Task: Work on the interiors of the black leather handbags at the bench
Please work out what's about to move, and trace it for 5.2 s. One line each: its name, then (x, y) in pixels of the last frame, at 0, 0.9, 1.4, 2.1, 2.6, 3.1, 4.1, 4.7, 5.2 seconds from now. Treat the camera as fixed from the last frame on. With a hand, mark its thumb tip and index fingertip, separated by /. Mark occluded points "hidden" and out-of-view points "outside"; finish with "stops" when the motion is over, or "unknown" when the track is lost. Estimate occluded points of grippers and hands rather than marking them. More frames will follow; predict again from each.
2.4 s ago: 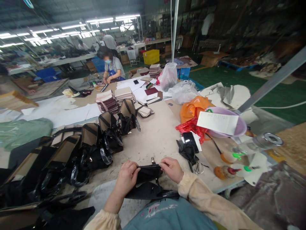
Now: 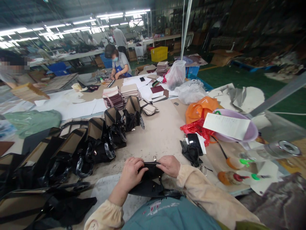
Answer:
right hand: (158, 166)/(157, 165) (158, 163)/(158, 165) (158, 163)/(153, 162) (157, 164)/(155, 166) (158, 165)/(156, 166) (158, 165)/(156, 166) (155, 165)/(155, 166) (152, 165)/(153, 167) (149, 165)/(149, 167)

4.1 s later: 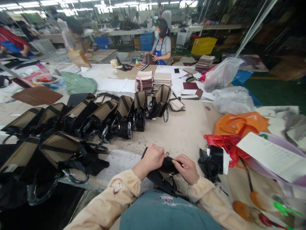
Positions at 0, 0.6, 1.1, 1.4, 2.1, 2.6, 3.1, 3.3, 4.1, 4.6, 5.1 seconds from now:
left hand: (166, 156)/(163, 157) (166, 156)/(162, 157) (165, 157)/(162, 158) (161, 156)/(159, 157) (161, 154)/(159, 155) (160, 154)/(158, 156) stops
right hand: (174, 161)/(173, 162) (171, 160)/(171, 162) (168, 158)/(167, 161) (168, 158)/(168, 160) (169, 157)/(169, 161) (168, 158)/(166, 158) (164, 154)/(166, 160) (165, 154)/(164, 158) (162, 156)/(164, 159) (165, 157)/(165, 159) (167, 160)/(164, 158)

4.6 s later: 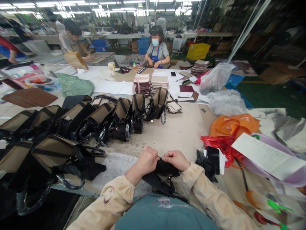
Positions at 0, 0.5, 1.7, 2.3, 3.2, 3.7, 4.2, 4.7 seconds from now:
black leather handbag: (162, 175) (162, 174) (159, 168) (158, 167) (157, 167) (158, 166) (155, 167) (158, 165)
left hand: (158, 158)/(156, 160) (158, 158)/(156, 161) (154, 162)/(153, 157) (150, 152)/(150, 153) (150, 150)/(148, 153) stops
right hand: (163, 158)/(163, 161) (166, 161)/(162, 160) (162, 155)/(164, 158) (162, 155)/(163, 158) (163, 155)/(164, 158) (162, 154)/(164, 158) (154, 152)/(157, 156) (160, 154)/(163, 158)

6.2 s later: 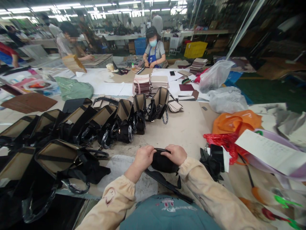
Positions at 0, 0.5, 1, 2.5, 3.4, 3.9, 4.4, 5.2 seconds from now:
black leather handbag: (164, 166) (164, 166) (163, 166) (164, 166) (163, 165) (163, 161) (168, 162) (168, 161)
left hand: (155, 150)/(154, 153) (155, 152)/(154, 155) (155, 152)/(155, 154) (154, 149)/(153, 152) (155, 154)/(153, 151) (149, 147)/(153, 139) (160, 144)/(159, 145) (162, 142)/(160, 144)
right hand: (162, 152)/(165, 154) (162, 152)/(165, 154) (162, 152)/(164, 154) (162, 152)/(165, 155) (160, 149)/(162, 151) (166, 147)/(168, 150) stops

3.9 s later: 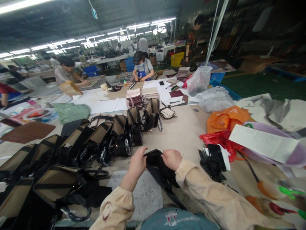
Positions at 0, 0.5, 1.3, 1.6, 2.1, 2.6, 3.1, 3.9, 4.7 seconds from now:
black leather handbag: (162, 170) (166, 170) stops
left hand: (146, 157)/(149, 149) (156, 153)/(156, 154) (158, 151)/(156, 153) (157, 150)/(156, 153) (158, 150)/(156, 153) (158, 150)/(157, 152) (159, 149)/(158, 151) (160, 150)/(159, 151) (160, 148)/(160, 149)

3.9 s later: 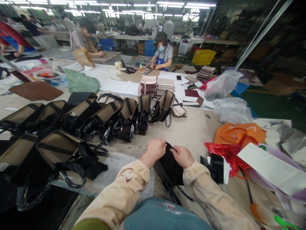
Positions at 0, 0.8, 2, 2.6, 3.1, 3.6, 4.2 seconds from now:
black leather handbag: (170, 167) (171, 167) (164, 163) (159, 162) (149, 178) (149, 177) (145, 174)
left hand: (166, 145)/(164, 146) (167, 144)/(166, 144) (152, 149)/(153, 137) (149, 154)/(150, 146) (139, 170)/(146, 160) (147, 157)/(150, 152) (147, 154)/(149, 153)
right hand: (172, 149)/(174, 155) (170, 147)/(172, 151) (167, 144)/(167, 147) (167, 144)/(167, 146) (163, 156)/(163, 157) (159, 156)/(159, 157) (156, 155)/(156, 156)

